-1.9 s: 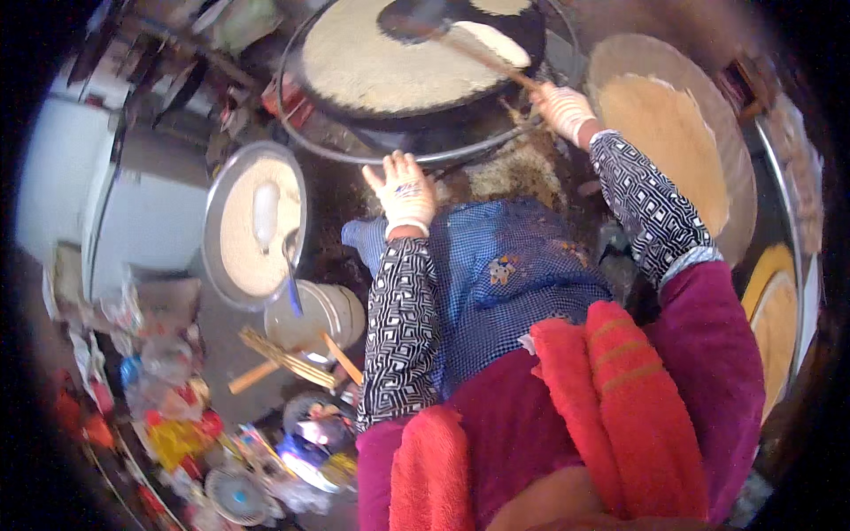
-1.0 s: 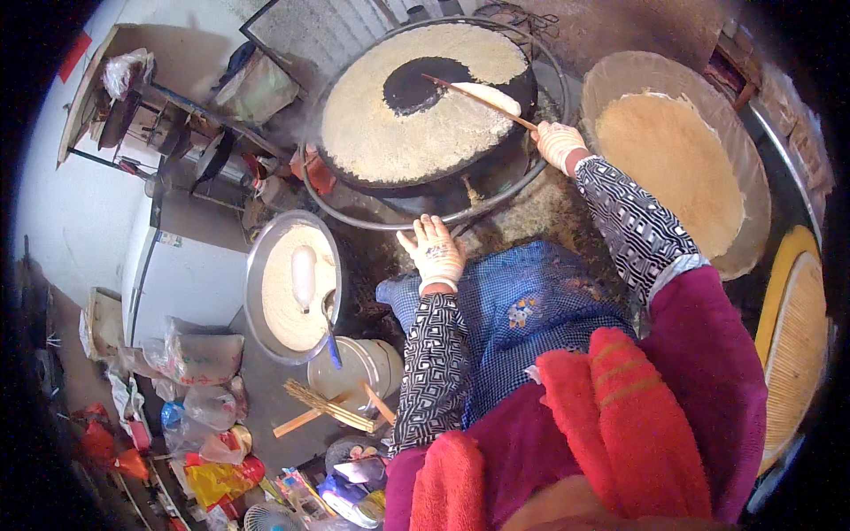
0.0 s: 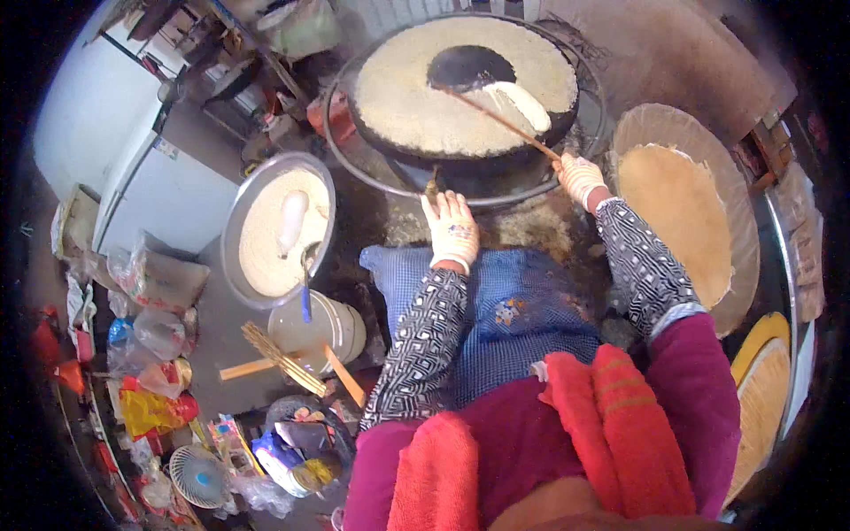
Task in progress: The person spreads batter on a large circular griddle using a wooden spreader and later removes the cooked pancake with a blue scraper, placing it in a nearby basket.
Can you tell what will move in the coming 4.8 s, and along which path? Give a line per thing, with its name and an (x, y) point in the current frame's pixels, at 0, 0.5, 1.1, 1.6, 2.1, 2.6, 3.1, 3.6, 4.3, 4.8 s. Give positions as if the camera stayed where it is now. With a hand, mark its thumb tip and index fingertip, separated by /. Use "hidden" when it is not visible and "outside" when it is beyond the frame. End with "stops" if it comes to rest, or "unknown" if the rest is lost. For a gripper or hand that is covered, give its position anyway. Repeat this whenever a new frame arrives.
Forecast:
large round rotating griddle: (465, 90) (471, 92) (460, 95) (458, 92) (468, 88) (468, 90) (454, 96) (450, 99) (449, 101) (459, 93)
narrow wooden batter spreader: (505, 125) (531, 120) (535, 172) (492, 113) (482, 136) (518, 119) (514, 124) (506, 110) (501, 101) (523, 99)
left hand: (469, 221)/(455, 194) (432, 207)/(422, 191) (484, 227)/(468, 199) (450, 226)/(432, 201) (445, 227)/(430, 200) (446, 230)/(428, 202) (416, 211)/(405, 193) (410, 202)/(395, 185) (427, 212)/(418, 191) (393, 197)/(377, 178)
right hand: (559, 160)/(568, 164) (569, 166)/(578, 172) (596, 228)/(606, 226) (544, 155)/(554, 160) (555, 172)/(563, 173) (568, 164)/(574, 165) (570, 162)/(580, 162) (560, 155)/(571, 157) (557, 142)/(570, 144) (567, 141)/(577, 145)

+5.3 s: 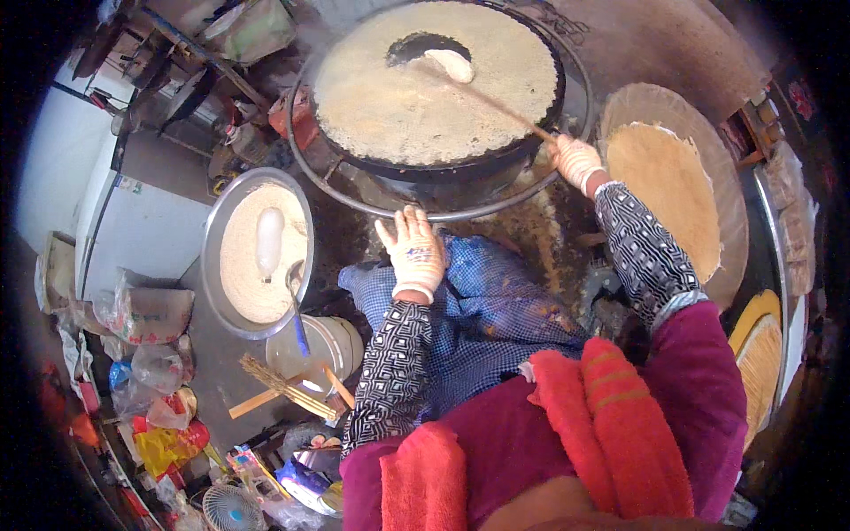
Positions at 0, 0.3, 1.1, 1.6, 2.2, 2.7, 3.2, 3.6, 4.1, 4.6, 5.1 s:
large round rotating griddle: (437, 88) (429, 92) (419, 96) (424, 105) (424, 101) (420, 98) (453, 86) (454, 84) (473, 88) (469, 101) (472, 110)
narrow wooden batter spreader: (491, 102) (482, 107) (493, 89) (513, 85) (510, 87) (491, 94) (520, 94) (498, 102) (533, 128) (519, 103) (548, 167)
left hand: (438, 239)/(415, 212) (392, 231)/(374, 210) (487, 230)/(471, 208) (433, 233)/(421, 209) (343, 211)/(333, 191) (473, 232)/(454, 210) (403, 234)/(388, 212) (389, 214)/(380, 192) (459, 231)/(450, 218) (386, 217)/(385, 212) (371, 209)/(369, 205)
right hand: (550, 141)/(557, 145) (554, 143)/(562, 144) (549, 130)/(561, 132) (563, 129)/(576, 131) (566, 131)/(577, 134) (558, 135)/(569, 138) (563, 140)/(567, 148) (563, 154)/(569, 157) (595, 167)/(600, 168) (559, 146)/(568, 151) (564, 202)/(554, 191)

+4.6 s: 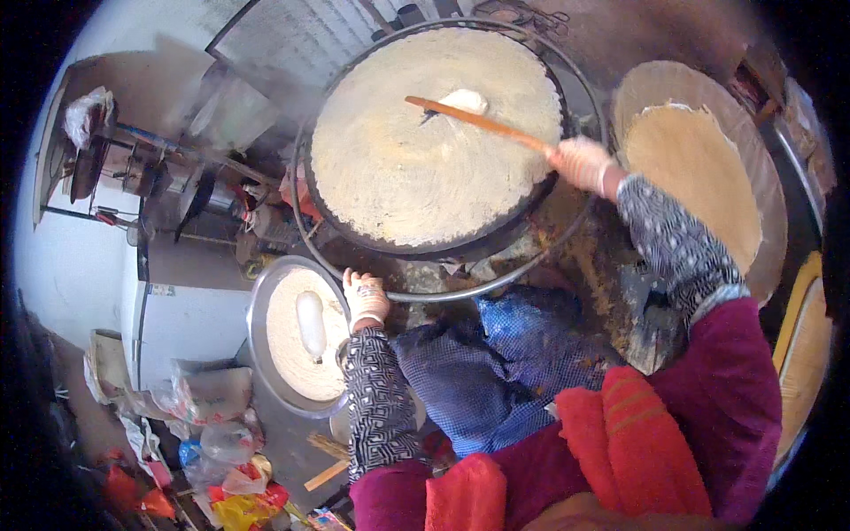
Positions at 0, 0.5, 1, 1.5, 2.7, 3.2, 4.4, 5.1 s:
narrow wooden batter spreader: (485, 125) (537, 196) (509, 190) (500, 194) (506, 218) (478, 231) (416, 242) (477, 175)
metal ladle with blue handle: (318, 395) (318, 395) (318, 395) (366, 385) (371, 241) (456, 213) (358, 369) (365, 418)
left hand: (380, 293)/(380, 287) (368, 285)/(367, 279) (501, 293)/(488, 285) (401, 387)/(374, 379) (400, 282)/(372, 259) (482, 218)/(465, 204) (380, 353)/(355, 337) (428, 309)/(417, 303)
right hand: (548, 161)/(564, 162) (566, 237)/(554, 223) (533, 224)/(521, 210) (513, 233)/(510, 212) (522, 267)/(514, 247) (502, 290)/(491, 273) (468, 287)/(458, 268) (530, 241)/(516, 218)

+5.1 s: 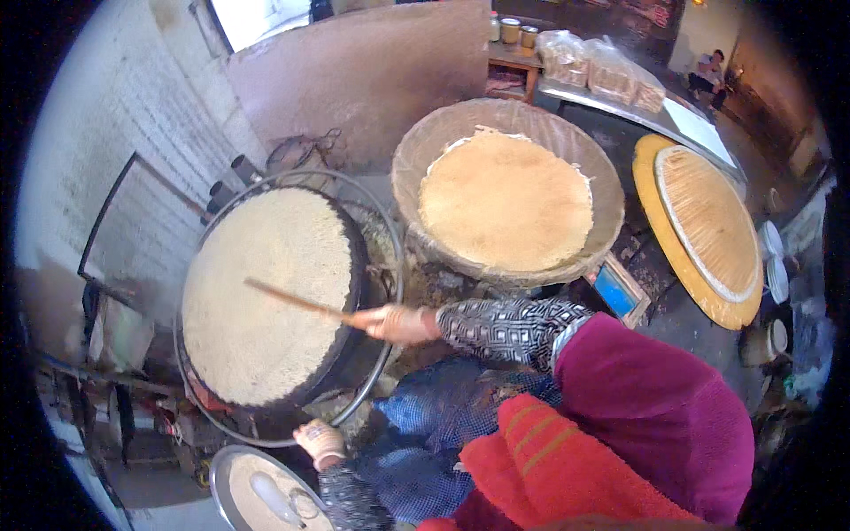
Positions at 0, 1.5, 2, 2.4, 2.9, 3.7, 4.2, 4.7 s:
large round rotating griddle: (272, 297) (298, 283) (295, 301) (292, 300) (284, 303) (287, 288) (297, 285) (300, 284)
narrow wooden batter spreader: (308, 304) (345, 252) (338, 252) (343, 226) (324, 266) (347, 305) (333, 189) (352, 200)
left hand: (336, 425)/(326, 425) (434, 327)/(417, 321) (421, 349)/(409, 341) (404, 375)/(391, 371) (358, 409)/(348, 405) (382, 398)/(367, 393) (312, 436)/(312, 435) (309, 429)/(309, 430)
right hand: (372, 333)/(353, 322) (402, 277)/(390, 271) (417, 283)/(400, 269) (397, 246)/(375, 234) (403, 270)/(378, 262) (423, 291)/(398, 289) (384, 198)/(373, 193) (410, 213)/(399, 205)

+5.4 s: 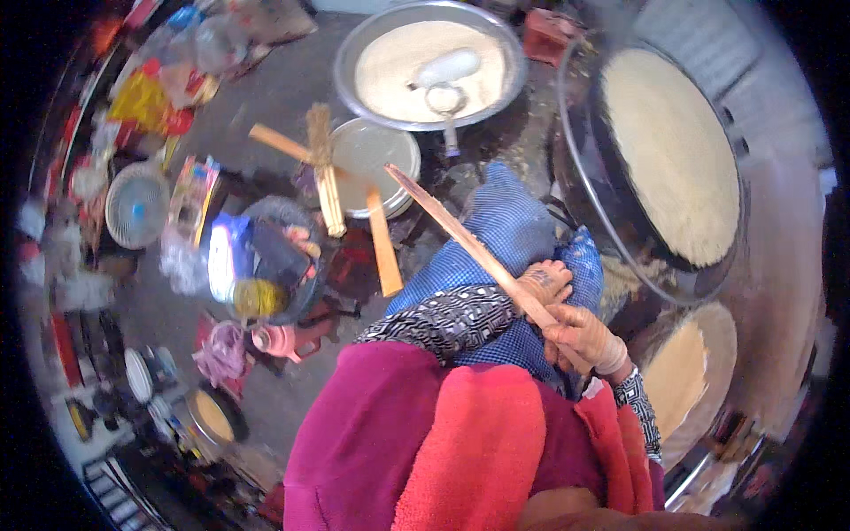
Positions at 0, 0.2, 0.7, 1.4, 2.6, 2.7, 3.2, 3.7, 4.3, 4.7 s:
narrow wooden batter spreader: (489, 263) (426, 226) (358, 217) (358, 217) hidden hidden hidden hidden hidden hidden
long flat wooden scraper: (382, 243) (382, 243) (484, 244) (640, 199) (596, 196) (652, 243) (622, 194) (624, 205) (632, 243) (591, 164)
left hand: (569, 295)/(567, 285) (574, 290)/(570, 281) (577, 285)/(574, 277) (629, 249)/(651, 211) (600, 206)/(630, 163) (653, 250)/(691, 222) (626, 170)/(648, 148) (628, 212)/(660, 172) (639, 234)/(657, 206) (567, 162)/(586, 111)
right hand: (550, 331)/(534, 319) (473, 216)/(435, 259) (600, 336)/(565, 335) (588, 330)/(609, 316) (568, 320)/(589, 300) (583, 346)/(603, 334) (622, 267)/(619, 249) (588, 312)/(607, 296) (616, 332)/(604, 312) (589, 264)/(597, 244)

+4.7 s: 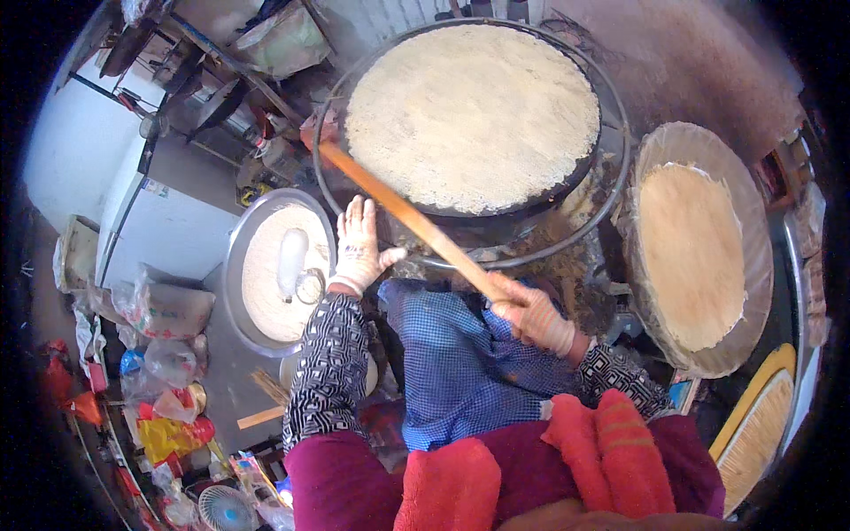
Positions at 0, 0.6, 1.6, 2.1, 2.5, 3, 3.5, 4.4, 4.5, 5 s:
long flat wooden scraper: (422, 228) (499, 199) (511, 215) (409, 258) (587, 204) (486, 171) (401, 215) (476, 236) (538, 235) (543, 200)
left hand: (406, 252)/(371, 202) (468, 272)/(453, 260) (495, 202)/(481, 155) (402, 263)/(365, 216) (581, 196)/(584, 147) (471, 154)/(459, 122) (389, 215)/(361, 181) (507, 311)/(502, 266) (551, 264)/(546, 205) (526, 198)/(527, 142)
right hand: (497, 312)/(493, 280) (541, 302)/(544, 274) (564, 298)/(549, 279) (486, 340)/(481, 305) (595, 303)/(598, 280) (531, 239)/(521, 225) (480, 294)/(475, 267) (562, 358)/(564, 328) (587, 374)/(597, 344) (578, 295)/(569, 277)

